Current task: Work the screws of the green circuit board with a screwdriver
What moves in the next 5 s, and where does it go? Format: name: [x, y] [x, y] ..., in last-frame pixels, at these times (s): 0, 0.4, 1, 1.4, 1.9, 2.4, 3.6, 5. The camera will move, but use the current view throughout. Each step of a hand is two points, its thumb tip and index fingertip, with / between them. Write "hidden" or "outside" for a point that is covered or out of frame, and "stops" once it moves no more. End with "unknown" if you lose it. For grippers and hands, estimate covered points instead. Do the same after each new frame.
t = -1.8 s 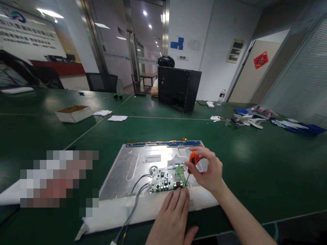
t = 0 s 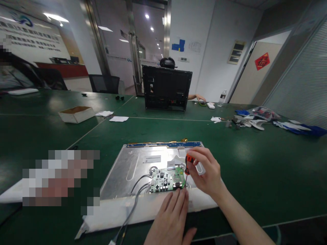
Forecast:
left hand: [189, 229]/[191, 196] [190, 229]/[191, 196] [191, 230]/[191, 197] [191, 229]/[191, 197] [192, 228]/[191, 197] [192, 228]/[192, 197] [182, 197]/[186, 194] [179, 185]/[185, 183]
right hand: [192, 163]/[188, 156] [189, 163]/[193, 153] [187, 163]/[190, 154] [189, 164]/[193, 154] [193, 165]/[193, 152] [188, 164]/[191, 154] [186, 166]/[189, 152] [187, 169]/[188, 152]

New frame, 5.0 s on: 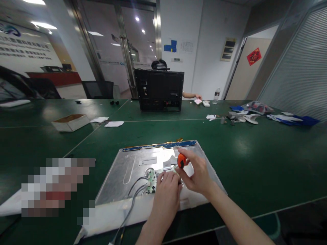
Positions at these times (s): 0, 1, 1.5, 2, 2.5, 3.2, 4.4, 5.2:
orange-handled screwdriver: [181, 163] [183, 162] [189, 162] [188, 162] [186, 163] [184, 166] [186, 164] [187, 165]
right hand: [179, 168]/[178, 152] [178, 166]/[179, 151] [184, 164]/[187, 152] [183, 164]/[186, 152] [181, 166]/[183, 152] [180, 170]/[180, 157] [178, 167]/[183, 155] [180, 167]/[187, 155]

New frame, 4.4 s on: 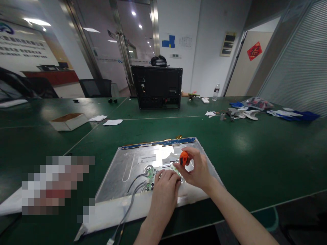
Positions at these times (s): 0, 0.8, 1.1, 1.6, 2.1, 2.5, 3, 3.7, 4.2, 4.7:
orange-handled screwdriver: [184, 161] [186, 162] [184, 162] [184, 161] [183, 160] [186, 160] [186, 160] [206, 162] [205, 176] [219, 166]
LCD panel with green circuit board: [155, 177] [155, 177] [155, 177] [155, 177] [155, 177] [155, 177] [155, 177] [156, 176] [157, 176] [179, 173]
left hand: [176, 181]/[181, 181] [176, 182]/[181, 182] [177, 181]/[181, 181] [176, 181]/[181, 182] [176, 182]/[182, 182] [177, 182]/[183, 182] [177, 182]/[182, 182] [126, 185]/[123, 176] [115, 194]/[110, 182] [141, 195]/[139, 179]
right hand: [176, 164]/[182, 152] [179, 164]/[185, 152] [177, 164]/[183, 153] [179, 165]/[179, 150] [180, 163]/[181, 149] [181, 162]/[184, 148] [180, 162]/[183, 149] [204, 162]/[201, 160] [201, 175]/[199, 169] [212, 164]/[217, 170]

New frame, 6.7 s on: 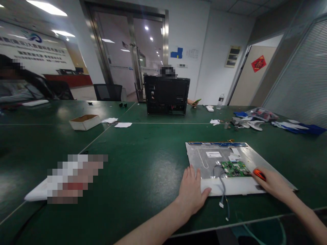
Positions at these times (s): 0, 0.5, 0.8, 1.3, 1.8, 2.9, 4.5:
orange-handled screwdriver: [261, 176] [259, 164] [243, 159] [243, 158] [263, 167] [238, 167] hidden
LCD panel with green circuit board: [229, 167] [235, 166] [241, 165] [249, 165] [252, 163] [258, 165] hidden
left hand: [211, 188]/[199, 170] [222, 191]/[207, 169] [233, 200]/[216, 168] [243, 198]/[224, 166] [249, 195]/[228, 165] [234, 178]/[233, 166] [178, 215]/[175, 196]
right hand: [251, 175]/[254, 177] [253, 163]/[251, 162] [235, 159]/[239, 163] [237, 159]/[237, 159] [254, 168]/[254, 170] [230, 165]/[232, 167] unknown

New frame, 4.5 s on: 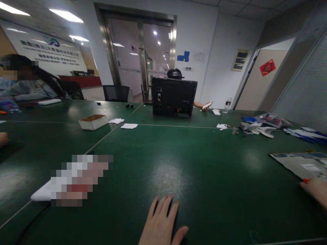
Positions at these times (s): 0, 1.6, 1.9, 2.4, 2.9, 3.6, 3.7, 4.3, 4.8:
orange-handled screwdriver: hidden hidden [209, 204] [195, 196] [198, 173] [178, 169] [166, 170] [174, 162] [190, 159]
LCD panel with green circuit board: hidden [184, 201] [170, 198] [170, 190] stops
small black screw: hidden hidden [143, 184] [143, 184] [143, 184] [145, 176] [146, 175] [153, 171] [159, 167]
left hand: [185, 227]/[181, 205] [143, 203]/[143, 188] [133, 203]/[130, 186] [132, 201]/[129, 183] [138, 192]/[133, 178] [139, 177]/[146, 176] [141, 175]/[146, 177] [156, 168]/[159, 170] [153, 173]/[156, 168]

